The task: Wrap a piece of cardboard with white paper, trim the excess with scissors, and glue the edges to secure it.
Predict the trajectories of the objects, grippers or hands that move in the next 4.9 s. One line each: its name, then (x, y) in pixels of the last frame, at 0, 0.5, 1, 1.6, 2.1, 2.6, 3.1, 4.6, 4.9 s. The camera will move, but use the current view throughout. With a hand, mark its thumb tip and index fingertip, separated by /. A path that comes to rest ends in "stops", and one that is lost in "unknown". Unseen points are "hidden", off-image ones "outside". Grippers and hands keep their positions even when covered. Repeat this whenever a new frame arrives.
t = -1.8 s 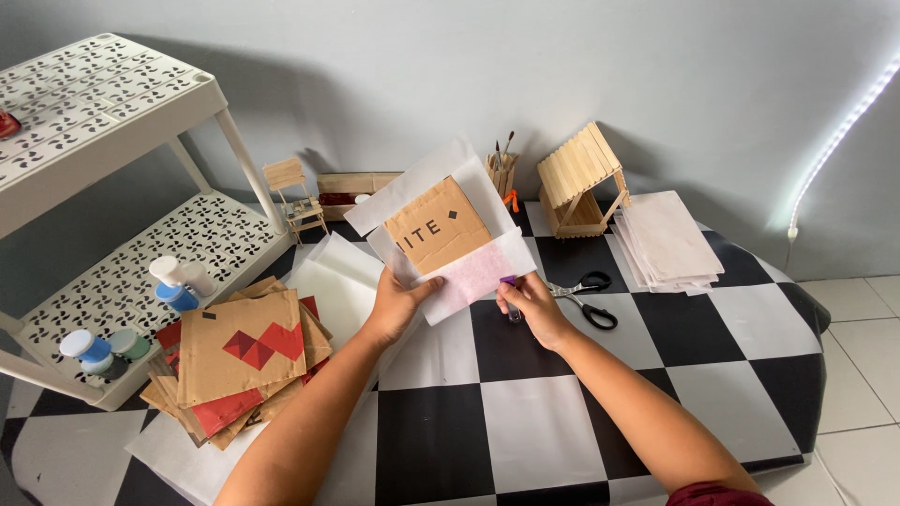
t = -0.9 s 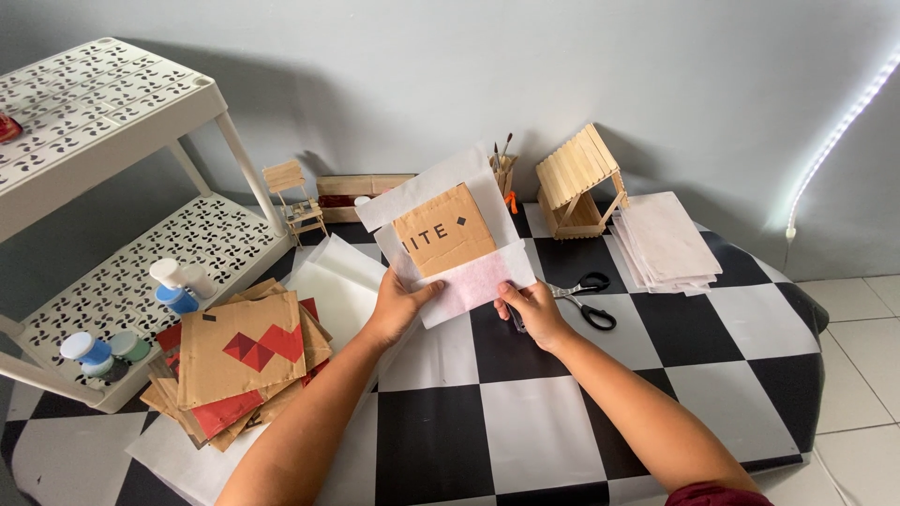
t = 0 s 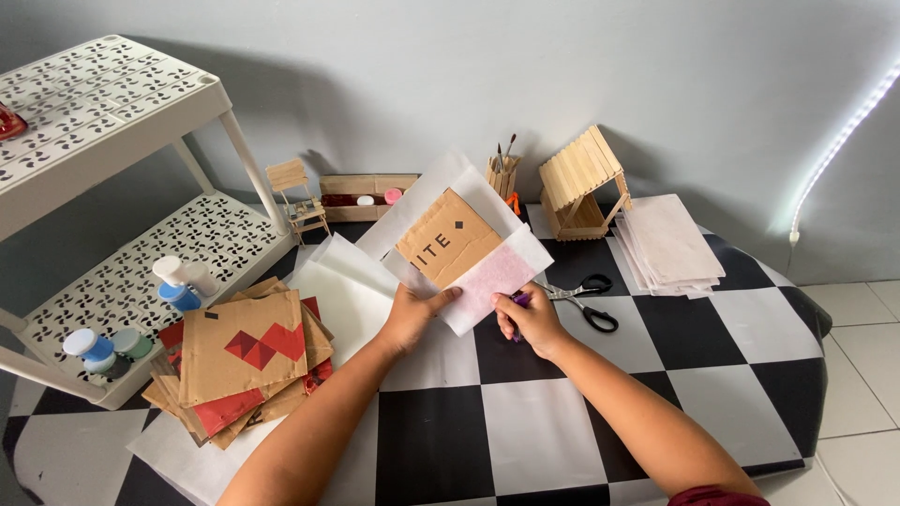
cardboard piece wrapped in white paper: (454, 245) (455, 241) (457, 241) (461, 242) (456, 240) (443, 234) (457, 247) (472, 235) (462, 220)
purple stapler: (517, 316) (506, 324) (502, 326) (498, 323) (494, 319) (510, 298) (521, 302) stops
left hand: (470, 290)/(446, 260) (473, 285)/(440, 251) (469, 288)/(441, 252) (469, 292)/(445, 255) (467, 288)/(443, 253) (462, 277)/(430, 246) (473, 294)/(437, 251) (450, 269)/(450, 274) (442, 269)/(448, 277)
right hand: (494, 300)/(502, 304) (485, 302)/(489, 298) (479, 314)/(486, 323) (476, 315)/(486, 336) (474, 319)/(484, 332) (496, 307)/(508, 282) (509, 278)/(511, 263) (544, 262)/(543, 241) (489, 298)/(479, 311)

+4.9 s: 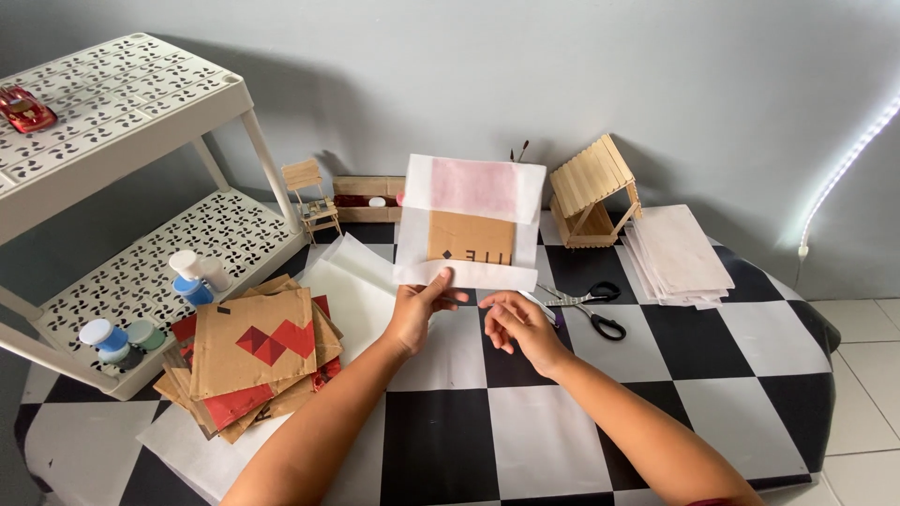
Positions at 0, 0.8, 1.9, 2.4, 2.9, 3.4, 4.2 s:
cardboard piece wrapped in white paper: (471, 225) (492, 240) (467, 225) (475, 243) (486, 251) (487, 244) (465, 235)
purple stapler: (541, 309) (541, 309) (507, 304) (505, 312) (504, 317) (524, 313) (518, 311)
left hand: (450, 272)/(455, 281) (473, 295)/(468, 287) (461, 281)/(456, 274) (481, 307)/(473, 282) (482, 314)/(472, 286) (466, 295)/(466, 284) (468, 283)/(451, 266)
right hand: (495, 303)/(485, 316) (535, 272)/(520, 302) (494, 311)/(503, 294) (484, 310)/(486, 316) (488, 310)/(489, 325) (514, 286)/(518, 300) (520, 282)/(518, 287)

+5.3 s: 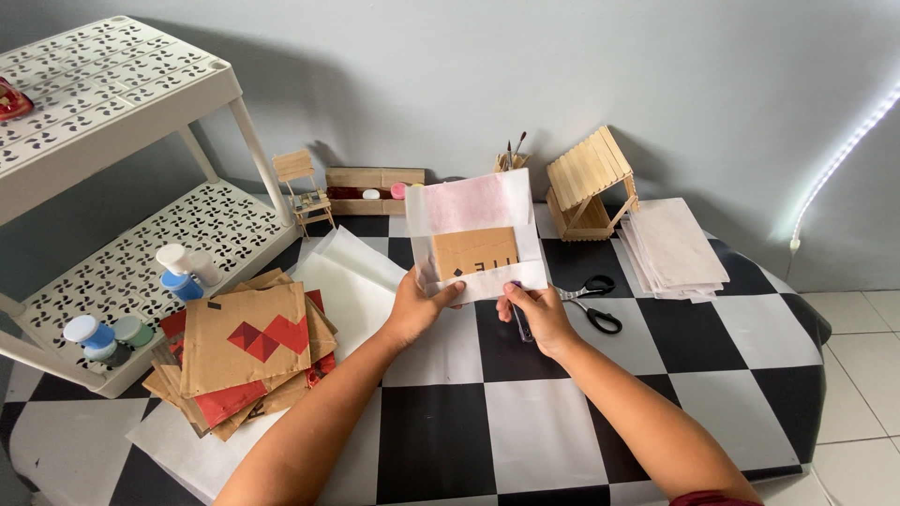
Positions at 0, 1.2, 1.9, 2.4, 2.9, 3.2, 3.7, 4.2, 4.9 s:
cardboard piece wrapped in white paper: (475, 240) (463, 301) (469, 308) (473, 309) (474, 309) (473, 312) (482, 312) (478, 321) (499, 330)
purple stapler: (520, 318) (541, 276) hidden hidden hidden hidden hidden hidden hidden
left hand: (464, 284)/(450, 267) (428, 257)/(424, 245) (432, 267)/(433, 259) (431, 267)/(440, 262) (426, 277)/(430, 237) (433, 275)/(427, 243) (444, 277)/(444, 266) (446, 279)/(448, 272) (434, 254)/(458, 283)
right hand: (505, 281)/(502, 301) (543, 255)/(532, 259) (522, 282)/(518, 254) (525, 282)/(522, 254) (524, 283)/(519, 255) (522, 282)/(521, 253) (526, 275)/(528, 251) (516, 285)/(510, 268) (518, 281)/(509, 274)

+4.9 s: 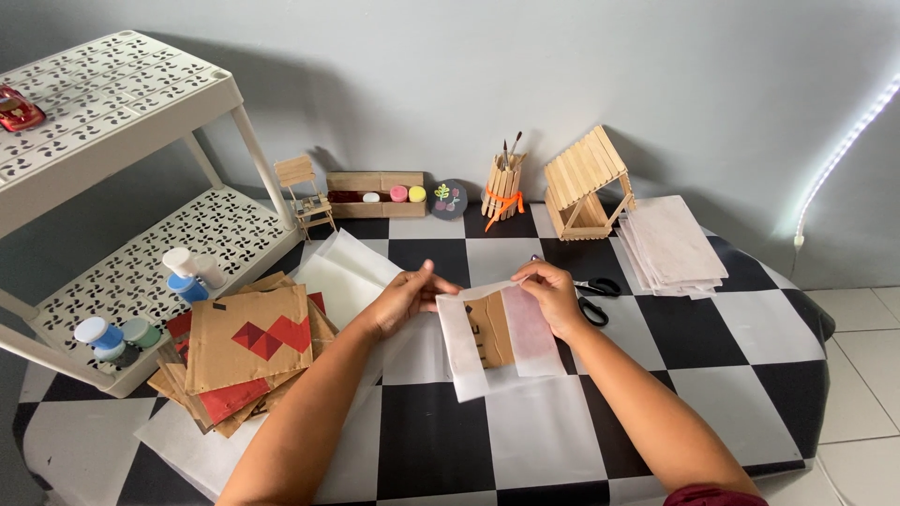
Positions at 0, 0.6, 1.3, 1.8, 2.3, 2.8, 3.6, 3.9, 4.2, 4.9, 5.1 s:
cardboard piece wrapped in white paper: (499, 332) (498, 282) (448, 251) (439, 257) (442, 255) (470, 239) (473, 239) (473, 238) (464, 244) stops
left hand: (434, 257)/(458, 286) (458, 301)/(461, 272) (485, 298)/(468, 270) (497, 308)/(475, 282) (501, 309)/(479, 284) (454, 286)/(398, 235) (444, 280)/(434, 282) (439, 274)/(436, 278) (453, 284)/(447, 282) (439, 276)/(398, 226) (441, 276)/(420, 244)
right hand: (518, 283)/(509, 276) (556, 251)/(541, 250) (485, 304)/(491, 299) (487, 302)/(482, 303) (483, 308)/(483, 307) (519, 275)/(521, 271) (523, 272)/(527, 274) (521, 273)/(525, 280) (515, 277)/(519, 285) (511, 280)/(516, 287) (511, 280)/(514, 280)

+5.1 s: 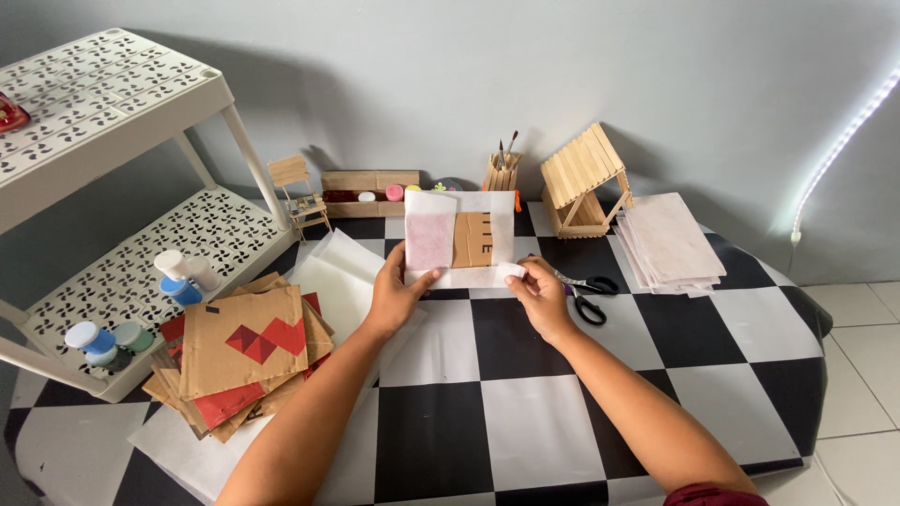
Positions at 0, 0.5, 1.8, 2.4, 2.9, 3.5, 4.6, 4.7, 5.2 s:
cardboard piece wrapped in white paper: (461, 239) (464, 242) (482, 265) (480, 267) (477, 266) (480, 267) (446, 221) (455, 224) (492, 246)
purple stapler: (543, 277) (543, 277) (543, 277) (543, 277) (543, 277) (543, 277) (502, 291) (489, 298) (493, 307)
left hand: (438, 273)/(417, 240) (437, 271)/(426, 250) (470, 304)/(466, 286) (456, 301)/(457, 293) (456, 300)/(457, 291) (457, 320)/(451, 297) (452, 278)/(440, 260) (457, 282)/(448, 265) (477, 304)/(472, 285)
right hand: (509, 276)/(512, 276) (508, 279)/(523, 260) (478, 311)/(482, 310) (478, 310)/(477, 311) (479, 308)/(483, 310) (477, 309)/(489, 309) (485, 300)/(489, 276) (475, 306)/(477, 293) (477, 304)/(484, 325)

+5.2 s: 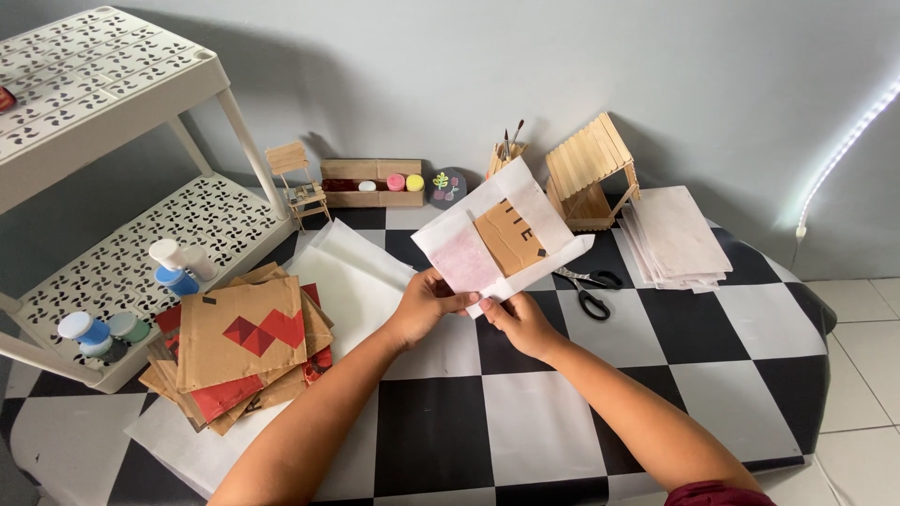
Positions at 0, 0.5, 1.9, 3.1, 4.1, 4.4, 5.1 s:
cardboard piece wrapped in white paper: (498, 239) (494, 234) (472, 259) (483, 253) (494, 248) (474, 251) (478, 316)
purple stapler: (499, 302) (500, 299) (511, 293) (492, 328) stops
left hand: (482, 298)/(477, 278) (477, 301)/(471, 277) (453, 269)/(439, 239) (439, 259)/(450, 245) (460, 285)/(455, 243) (436, 274)/(438, 252) (448, 280)/(450, 265)
right hand: (482, 298)/(488, 320) (484, 291)/(489, 310) (488, 294)/(487, 287) (489, 309)/(476, 308) (494, 311)/(467, 282) (490, 315)/(456, 290) (494, 308)/(465, 291)

